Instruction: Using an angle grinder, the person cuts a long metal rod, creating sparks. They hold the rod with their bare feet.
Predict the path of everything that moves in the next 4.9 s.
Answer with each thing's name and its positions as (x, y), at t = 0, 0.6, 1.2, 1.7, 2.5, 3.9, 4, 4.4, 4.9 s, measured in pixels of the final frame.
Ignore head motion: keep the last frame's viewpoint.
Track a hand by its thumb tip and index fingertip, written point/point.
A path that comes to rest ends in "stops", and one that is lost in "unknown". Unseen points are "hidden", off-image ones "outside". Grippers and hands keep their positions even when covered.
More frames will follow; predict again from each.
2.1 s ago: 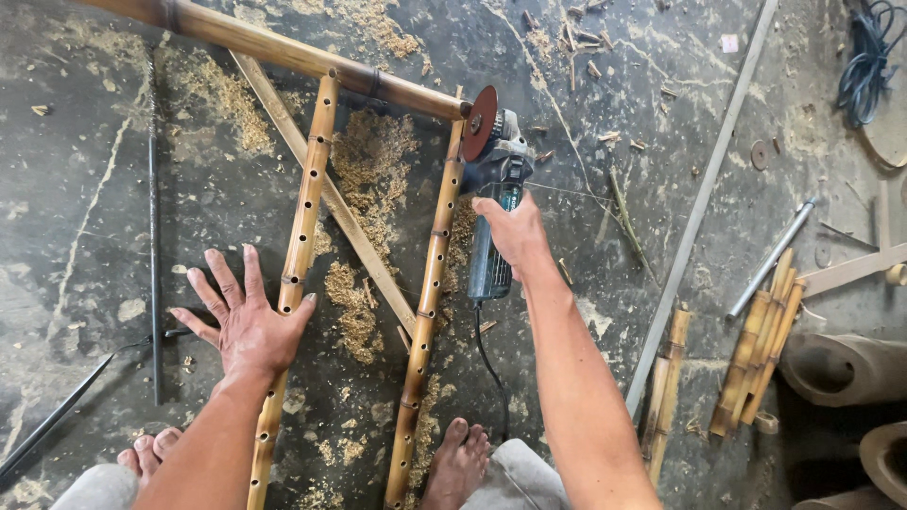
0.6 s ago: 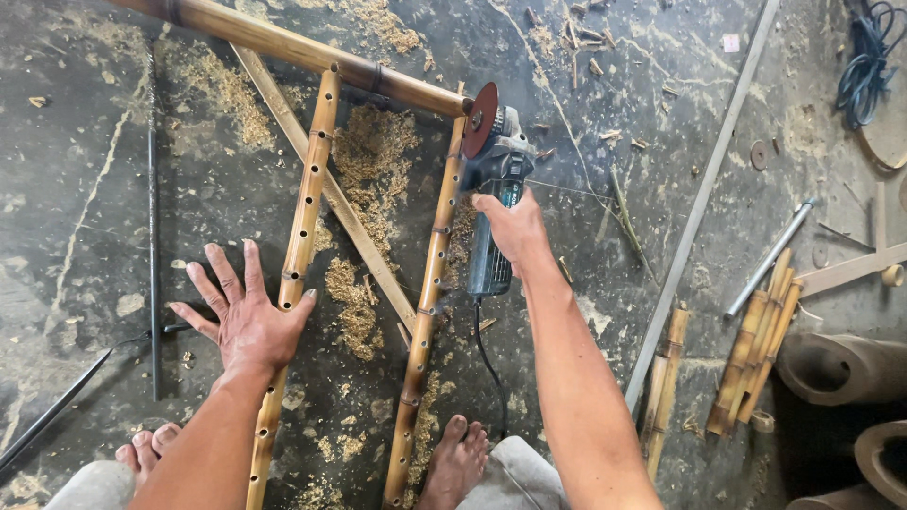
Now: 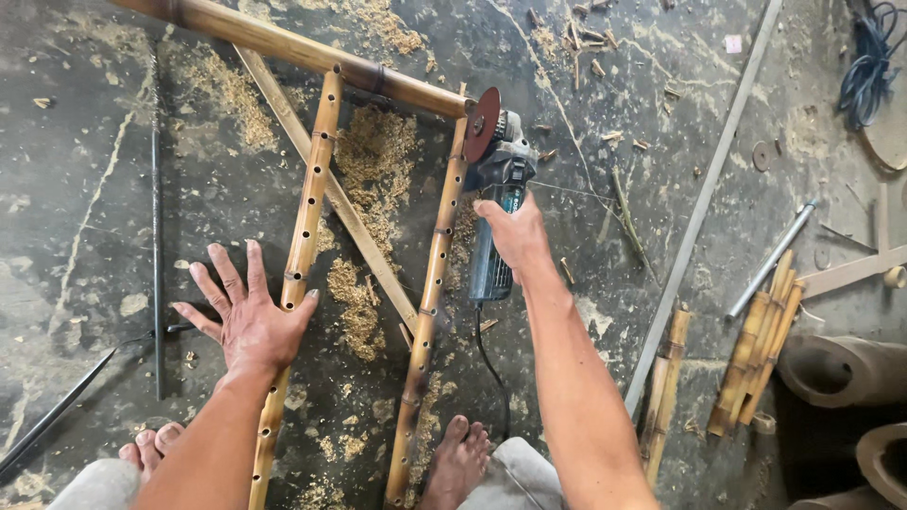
angle grinder with red disc: (499, 198) (497, 202) (498, 203) (497, 205) (546, 249) (557, 277) (559, 278) (539, 282) (542, 285)
left hand: (317, 300)/(250, 252) (317, 299)/(249, 251) (318, 299)/(250, 251) (318, 299)/(250, 251) (325, 296)/(252, 250) (335, 293)/(273, 234) (335, 288)/(271, 229) (271, 292)/(220, 260) (173, 287)/(160, 277)
right hand: (486, 215)/(507, 217) (495, 219)/(514, 217) (487, 221)/(506, 220) (485, 224)/(505, 223) (582, 253)/(525, 253) (526, 290)/(534, 309) (532, 290)/(554, 306) (516, 290)/(543, 302) (518, 293)/(542, 300)

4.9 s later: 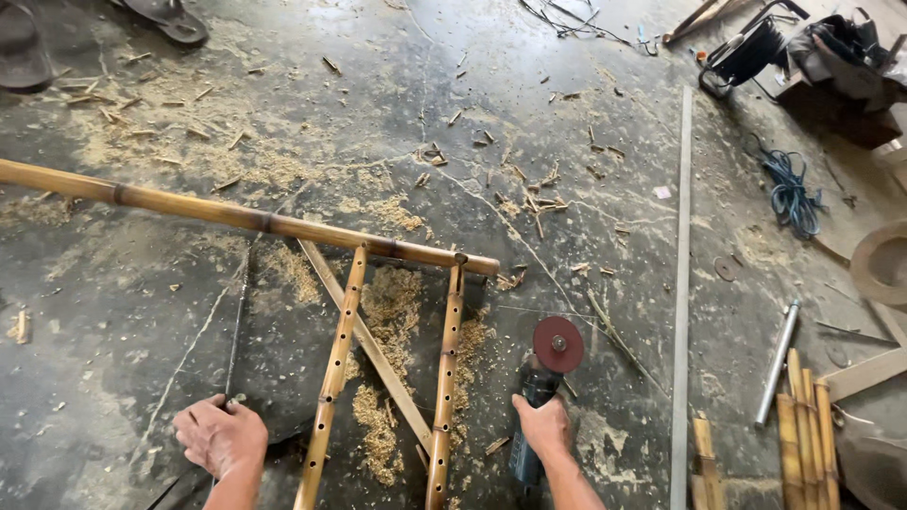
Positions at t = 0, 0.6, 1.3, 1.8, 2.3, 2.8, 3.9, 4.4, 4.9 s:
angle grinder with red disc: (539, 397) (555, 398) (636, 457) (610, 504) (591, 476) (564, 467) (555, 466) (583, 468) (587, 477)
long dark metal rod with drill tip: (231, 371) (228, 371) (405, 389) (464, 429) (460, 447) (457, 443) (461, 443) (449, 437) (449, 430)
left hand: (230, 416)/(222, 409) (225, 407)/(219, 411) (405, 400)/(405, 402) (464, 442)/(463, 437) (462, 455)/(455, 449) (457, 459)/(452, 451) (450, 467)/(465, 442) (442, 455)/(451, 451) (451, 446)/(457, 443)
right hand: (517, 405)/(543, 413) (538, 415)/(551, 420) (622, 466)/(604, 466) (606, 502)/(589, 488) (611, 453)/(571, 457) (571, 439)/(579, 450) (557, 432)/(548, 454) (574, 436)/(570, 439) (593, 452)/(593, 450)

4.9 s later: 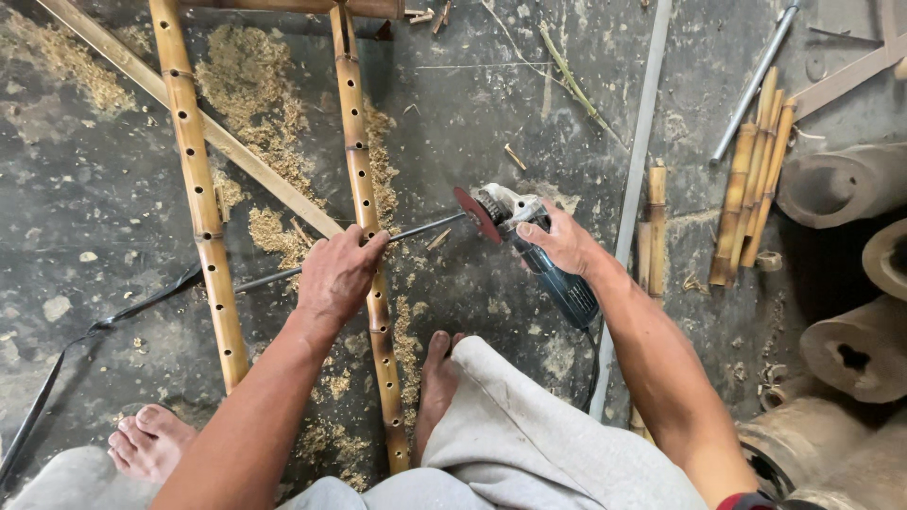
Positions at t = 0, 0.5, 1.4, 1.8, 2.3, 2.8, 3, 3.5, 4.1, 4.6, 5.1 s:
right hand: (540, 227)/(540, 223) (525, 232)/(522, 227) (527, 235)/(523, 227) (529, 236)/(524, 227) (541, 240)/(535, 240) (537, 244)/(530, 234) (535, 238)/(529, 231) (539, 241)/(532, 229) (539, 246)/(531, 239) (540, 250)/(534, 241) (528, 237)/(522, 242)

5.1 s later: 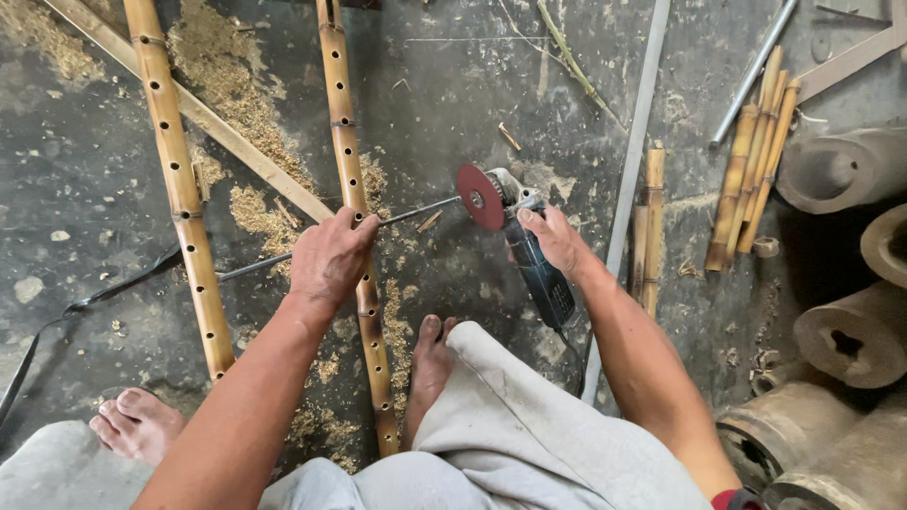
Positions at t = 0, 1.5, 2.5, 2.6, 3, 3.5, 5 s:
long dark metal rod with drill tip: (343, 237) (401, 271) (438, 284) (438, 283) (438, 283) (450, 279) (451, 274)
left hand: (366, 239)/(365, 242) (419, 276)/(409, 271) (445, 297)/(445, 271) (446, 296)/(446, 271) (446, 295)/(445, 271) (450, 290)/(454, 270) (455, 289)/(456, 269)
right hand: (523, 219)/(517, 225) (501, 207)/(505, 228) (496, 231)/(502, 260) (508, 234)/(514, 258) (534, 235)/(534, 247) (550, 219)/(549, 242) (545, 213)/(551, 233)

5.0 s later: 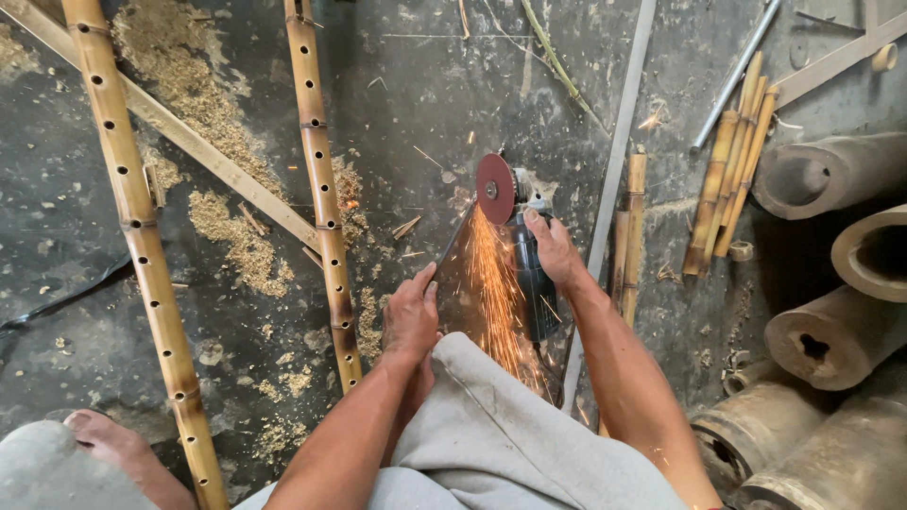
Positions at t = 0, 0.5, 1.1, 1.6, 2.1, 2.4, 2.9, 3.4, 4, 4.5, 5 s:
angle grinder with red disc: (523, 248) (531, 245) (506, 176) (373, 79) (352, 82) (346, 79) (342, 73) (337, 70) (339, 73) (341, 77) (345, 88)
long dark metal rod with drill tip: (431, 278) (424, 264) (218, 215) (218, 210) (222, 217) stops
left hand: (435, 294)/(436, 274) (424, 279)/(430, 258) (226, 256)/(207, 229) (247, 267)/(211, 244) (169, 242)/(105, 225) stops
right hand: (528, 218)/(534, 237) (541, 227)/(542, 250) (476, 168)/(488, 155) (356, 82)/(361, 104) (332, 93)/(351, 92) (325, 91)/(344, 93) (317, 86)/(336, 94) (312, 81)/(333, 91) (315, 82)/(331, 93) (311, 89)/(331, 93) (316, 101)/(334, 107)

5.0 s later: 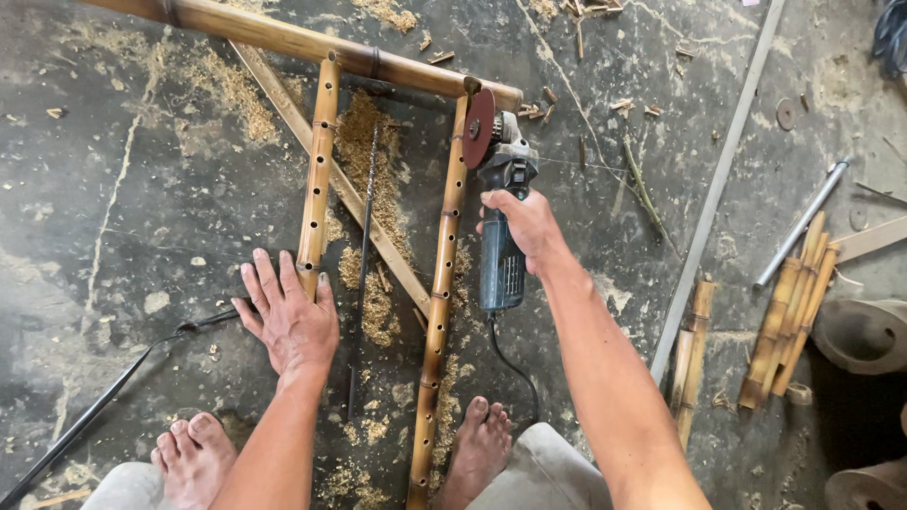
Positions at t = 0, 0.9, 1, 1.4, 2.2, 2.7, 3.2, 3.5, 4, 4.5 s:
angle grinder with red disc: (503, 200) (501, 212) (501, 214) (485, 226) (496, 195) (499, 206) (498, 219) (480, 236) (493, 218) (493, 210)
left hand: (325, 287)/(283, 262) (325, 286)/(286, 261) (325, 286)/(287, 261) (325, 285)/(284, 259) (529, 281)/(475, 233) (529, 285)/(482, 243) (525, 300)/(480, 257) (511, 313)/(465, 273) (521, 305)/(477, 257) (523, 295)/(479, 249)
right hand: (481, 206)/(487, 210) (480, 219)/(490, 225) (480, 220)/(489, 226) (460, 229)/(470, 233) (469, 202)/(480, 214) (472, 214)/(481, 223) (464, 230)/(476, 241) (450, 246)/(461, 253) (464, 228)/(474, 241) (466, 219)/(476, 228)

